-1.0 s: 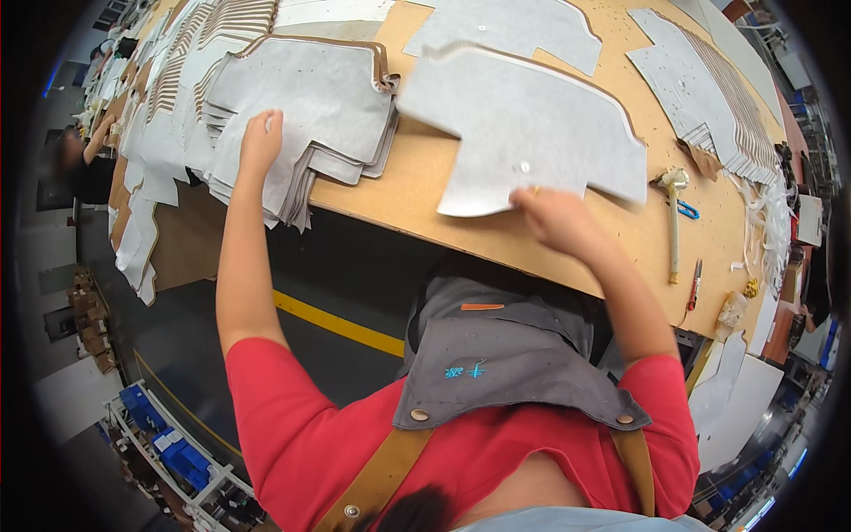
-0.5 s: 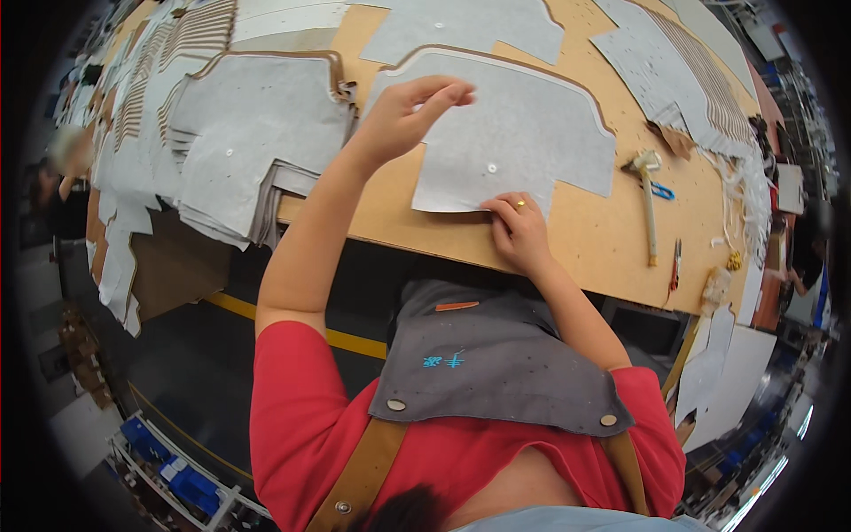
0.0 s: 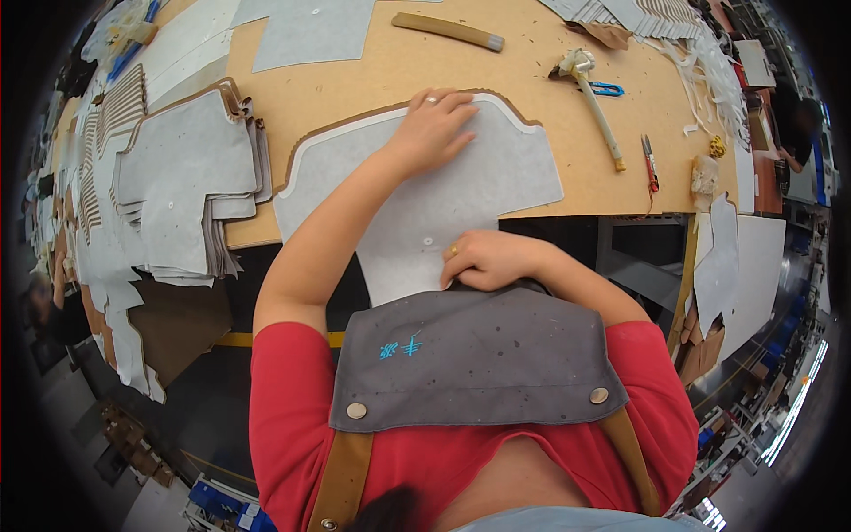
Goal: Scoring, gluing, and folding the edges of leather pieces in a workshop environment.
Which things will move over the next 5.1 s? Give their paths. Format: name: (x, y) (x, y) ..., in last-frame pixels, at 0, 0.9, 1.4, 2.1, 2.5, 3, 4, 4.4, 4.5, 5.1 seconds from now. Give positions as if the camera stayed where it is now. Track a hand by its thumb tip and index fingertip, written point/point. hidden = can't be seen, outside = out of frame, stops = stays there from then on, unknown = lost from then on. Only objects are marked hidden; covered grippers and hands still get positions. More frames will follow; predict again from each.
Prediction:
grey-backed leather piece with brown edge: (428, 190) (445, 195) (440, 199) (442, 198) (453, 191) (456, 191) (454, 193) (451, 192) (454, 190) (473, 183)
left hand: (466, 135)/(475, 109) (501, 117)/(504, 106) (509, 122)/(515, 121) (510, 123)/(520, 118) (498, 118)/(508, 112) (506, 122)/(512, 119) (497, 117)/(505, 109) (462, 115)/(459, 90) (440, 152)/(425, 121) (522, 185)/(524, 164)
right hand: (462, 277)/(449, 285) (516, 130)/(521, 127) (584, 117)/(587, 112) (537, 128)/(533, 119) (530, 128)/(523, 118) (535, 123)/(530, 118) (518, 133)/(513, 119) (518, 132)/(524, 113) (518, 131)/(522, 113) (463, 92)/(465, 67)

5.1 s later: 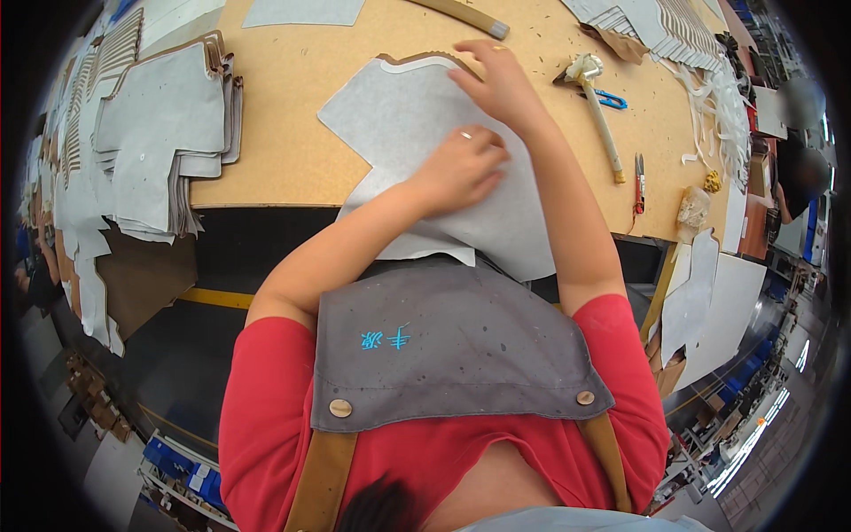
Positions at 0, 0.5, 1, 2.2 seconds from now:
grey-backed leather piece with brown edge: (445, 170) (442, 170) (442, 176) (424, 176)
left hand: (498, 179)/(504, 158) (404, 87)/(401, 71) (405, 84)/(417, 72) (376, 75)/(381, 55)
right hand: (451, 73)/(458, 48) (433, 76)/(429, 68) (437, 85)/(428, 76) (406, 88)/(402, 75)

